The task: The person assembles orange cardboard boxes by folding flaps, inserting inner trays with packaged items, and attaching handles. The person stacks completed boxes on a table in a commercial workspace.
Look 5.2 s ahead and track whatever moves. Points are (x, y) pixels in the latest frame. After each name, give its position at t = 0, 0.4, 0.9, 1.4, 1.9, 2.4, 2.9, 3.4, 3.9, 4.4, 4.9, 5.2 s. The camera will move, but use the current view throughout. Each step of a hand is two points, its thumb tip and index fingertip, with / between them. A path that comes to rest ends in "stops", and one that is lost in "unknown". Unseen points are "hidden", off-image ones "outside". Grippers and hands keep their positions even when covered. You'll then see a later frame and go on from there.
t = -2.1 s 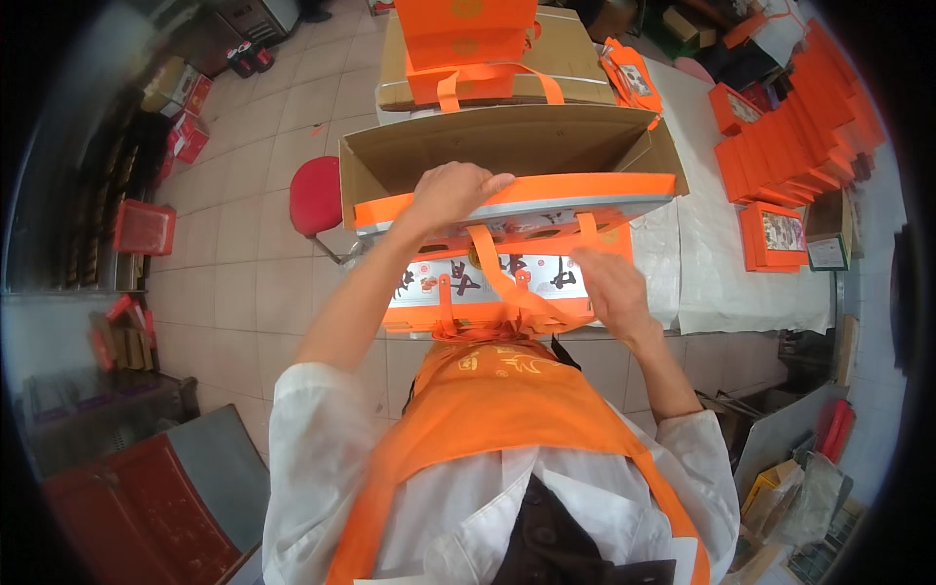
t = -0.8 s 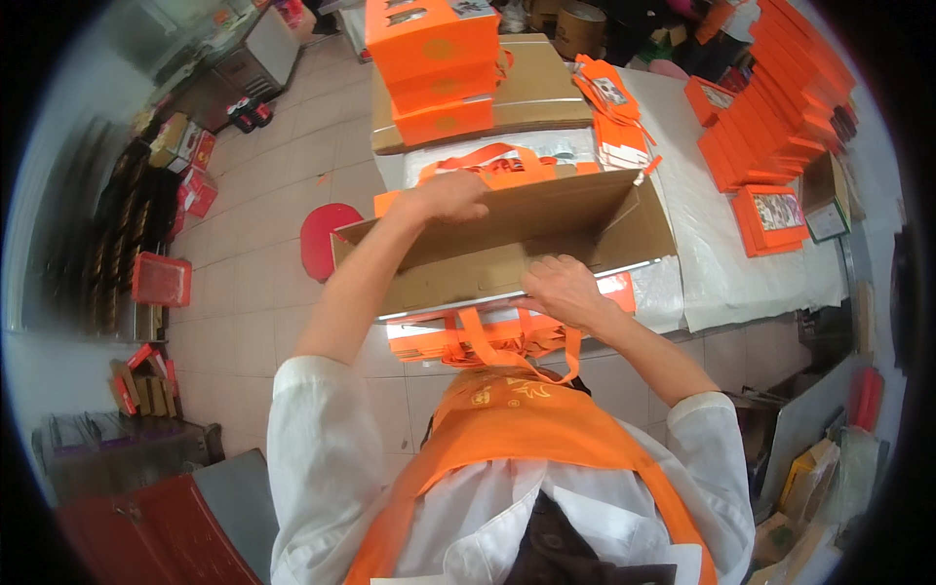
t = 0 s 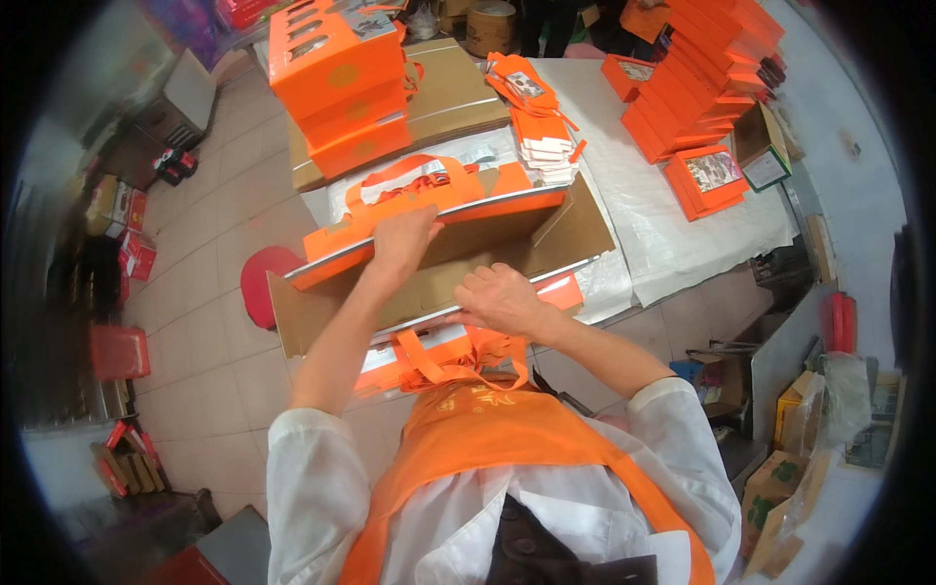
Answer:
orange windowed gift box with handles: (446, 271) (445, 278) (446, 273) (449, 270) (447, 273) (449, 271) (448, 287) (446, 283) (432, 277) (425, 275) (434, 276) (434, 275)
left hand: (439, 231)/(425, 222) (444, 229)/(425, 228) (443, 235)/(428, 233) (449, 237)/(433, 234) (450, 241)/(435, 238) (451, 240)/(437, 238) (451, 234)/(435, 234) (452, 232)/(435, 231) (408, 253)/(400, 222) (315, 298)/(303, 273) (295, 282)/(288, 275) (303, 295)/(285, 277)
right hand: (454, 322)/(476, 302) (632, 164)/(623, 156) (562, 207)/(555, 200) (556, 204)/(561, 186) (574, 257)/(572, 249) (581, 266)/(566, 252) (592, 269)/(589, 263) (579, 224)/(589, 186) (455, 223)/(452, 208) (448, 232)/(443, 210) (445, 236)/(441, 214) (440, 233)/(442, 214)

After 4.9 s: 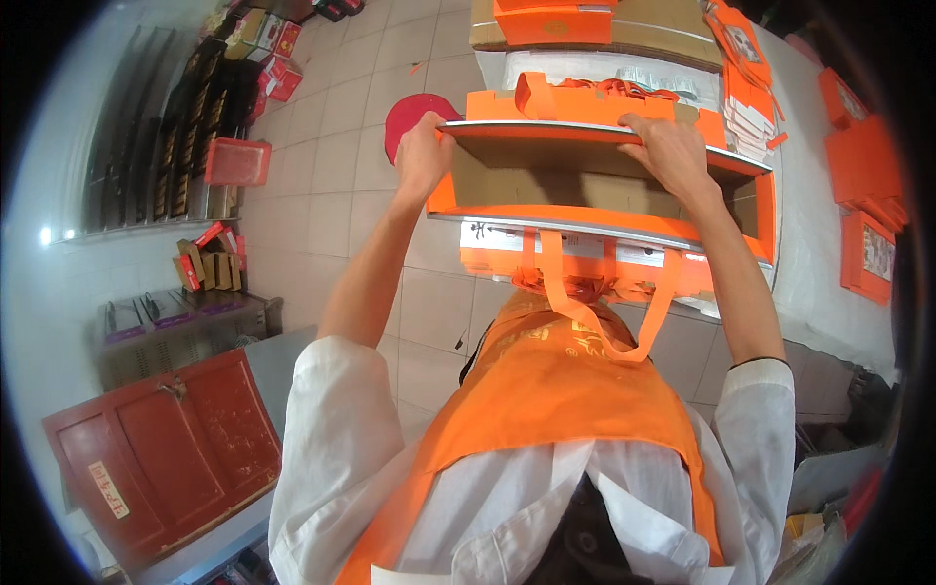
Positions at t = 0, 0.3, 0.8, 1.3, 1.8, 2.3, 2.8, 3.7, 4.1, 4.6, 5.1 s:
orange windowed gift box with handles: (600, 186) (600, 185) (599, 186) (599, 195) (605, 199) (626, 179) (604, 174) (554, 181) (600, 175) (640, 202) (633, 186)
orange tray with four illustrated packets: (873, 254) (873, 254) (873, 254) (873, 254) (873, 254) (873, 254) (873, 254) (856, 289) (839, 321) (701, 375) (652, 301)
left hand: (445, 133)/(440, 124) (451, 149)/(435, 125) (442, 211)/(437, 218) (443, 224)/(432, 228) (435, 203)/(430, 216) (598, 269)/(618, 211) (577, 261)/(573, 211) (529, 246)/(517, 207) (533, 268)/(559, 226) (590, 242)/(610, 218) (581, 242)/(604, 219)
right hand: (627, 151)/(630, 126) (622, 146)/(632, 126) (618, 147)/(628, 131) (602, 163)/(609, 149) (647, 167)/(641, 156) (633, 242)/(628, 223) (824, 292)/(822, 304) (841, 324)/(835, 319) (824, 365)/(821, 356) (686, 422)/(686, 406) (648, 337)/(655, 320)

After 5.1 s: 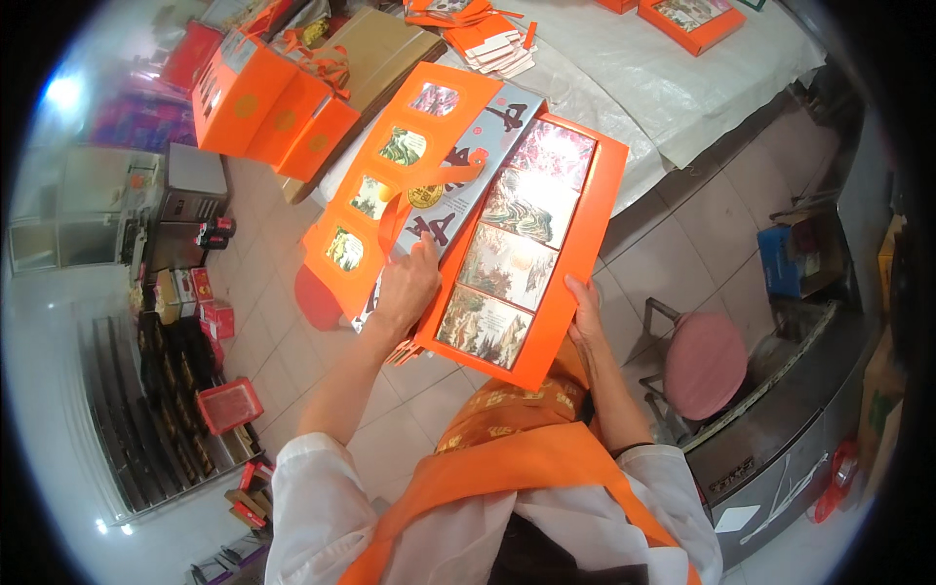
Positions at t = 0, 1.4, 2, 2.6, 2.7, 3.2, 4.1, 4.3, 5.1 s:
orange windowed gift box with handles: (417, 190) (420, 195) (413, 189) (407, 209) (397, 222) (396, 225) (334, 275) (330, 282) (278, 278)
orange tray with four illustrated packets: (519, 249) (501, 199) (501, 165) hidden hidden hidden hidden hidden (271, 285)
orange tray with four illustrated packets: (690, 15) (690, 15) (690, 15) (690, 15) (690, 15) (693, 15) (640, 244) (591, 297) (604, 304)
left hand: (426, 266)/(420, 234) (447, 260)/(440, 230) (447, 256)/(441, 227) (439, 302)/(425, 272) (428, 317)/(411, 291) (409, 309)/(396, 284) (363, 356)/(348, 330) (364, 340)/(349, 318) (256, 314)/(259, 310)
right hand: (567, 279)/(565, 261) (480, 233)/(496, 222) (456, 226)/(463, 219) (650, 109)/(648, 115) (680, 80)/(688, 89) (698, 70)/(721, 72) (693, 283)/(677, 269) (664, 321)/(647, 306) (656, 333)/(642, 316)

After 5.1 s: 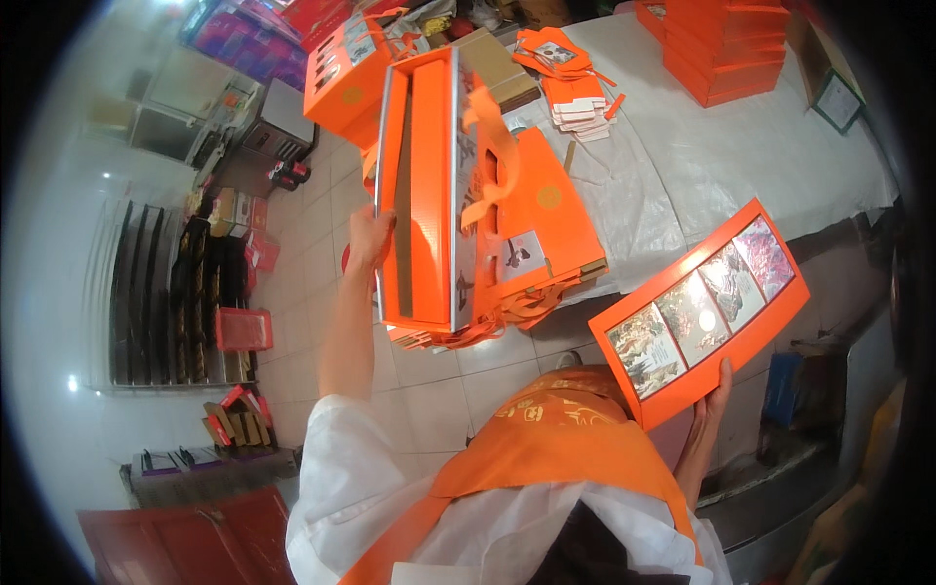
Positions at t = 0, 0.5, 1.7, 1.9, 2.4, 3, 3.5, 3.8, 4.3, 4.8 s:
orange windowed gift box with handles: (431, 190) (471, 226) (599, 167) (598, 164) (596, 166) (596, 167) (582, 172) (579, 177) (589, 171) (581, 181)
orange tray with four illustrated packets: (702, 312) (700, 305) (653, 283) (632, 277) (644, 278) (648, 274) (657, 246) (651, 245) (648, 250) (646, 264)
left hand: (392, 212)/(394, 211) (462, 276)/(463, 273) (573, 188)/(574, 175) (571, 184)/(570, 177) (573, 183)/(571, 177) (579, 189)/(581, 173) (580, 209)/(584, 188) (579, 217)/(586, 194) (578, 218)/(584, 195) (584, 224)/(588, 199)
right hand: (725, 358)/(716, 344) (738, 344)/(727, 332) (677, 353)/(668, 340) (651, 341)/(641, 329) (664, 336)/(663, 321) (678, 325)/(667, 315) (690, 282)/(685, 275) (688, 278)/(684, 273) (674, 301)/(676, 295) (681, 302)/(678, 292)

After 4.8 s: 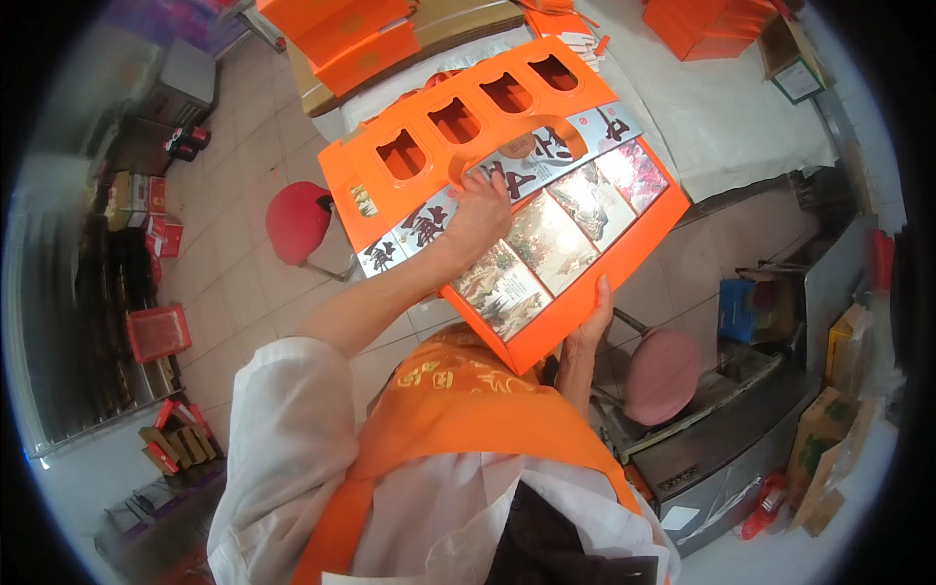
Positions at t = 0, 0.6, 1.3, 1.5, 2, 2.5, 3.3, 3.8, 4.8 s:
orange windowed gift box with handles: (483, 151) (495, 136) (494, 135) (487, 137) (490, 140) (490, 145) (499, 156) (498, 156) (502, 71)
orange tray with four illustrated packets: (563, 249) (566, 255) (546, 247) (544, 244) (549, 235) (548, 238) (491, 146) (484, 142) (540, 71)
left hand: (486, 201)/(491, 172) (478, 203)/(486, 179) (450, 274)/(424, 258) (434, 278)/(418, 267) (359, 229)/(354, 222) (386, 110)/(382, 133) (400, 158)/(384, 145) (535, 260)/(532, 258) outside
right hand: (601, 278)/(598, 266) (609, 292)/(586, 286) (581, 84)/(576, 66) (583, 80)/(579, 65) (589, 87)/(580, 67) (593, 83)/(588, 76) (616, 110)/(600, 109) (638, 146)/(618, 151) (610, 88)/(592, 90)

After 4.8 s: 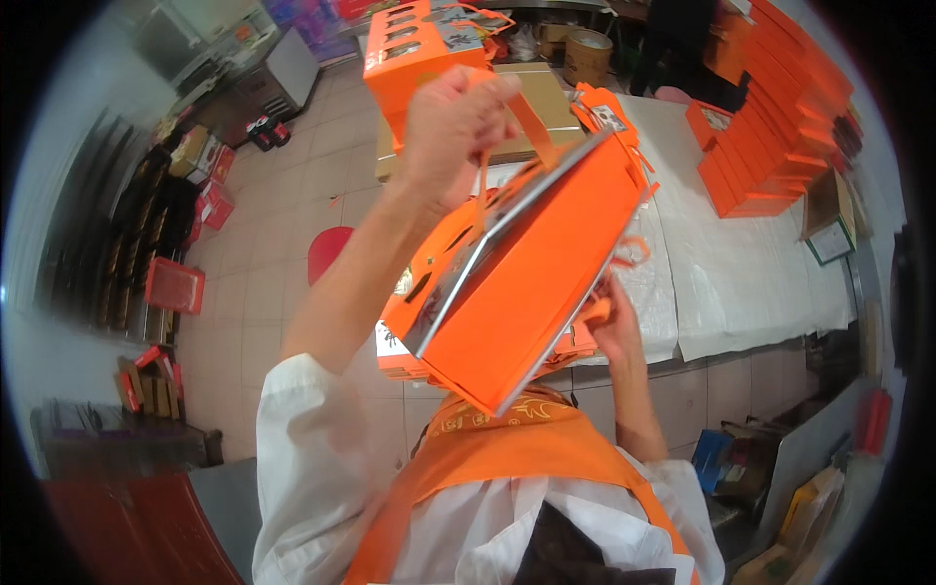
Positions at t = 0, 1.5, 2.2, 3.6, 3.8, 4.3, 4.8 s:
orange windowed gift box with handles: (512, 271) (470, 182) outside (390, 61) stops
orange tray with four illustrated packets: (538, 285) (494, 190) outside hidden hidden hidden hidden
flat orange windowed box blank: (398, 339) (398, 339) (398, 339) (532, 308) (523, 309) (491, 287) (538, 325)
left hand: (495, 80)/(485, 96) (520, 253)/(578, 252) (354, 9)/(398, 11) (415, 335)/(391, 330) (407, 332)/(389, 324) (359, 318)/(364, 322) (379, 376)/(372, 377)
right hand: (615, 281)/(598, 280) outside/(748, 10) outside (639, 278)/(647, 285) (633, 278)/(637, 280) (625, 254)/(623, 260) (740, 214)/(740, 200)

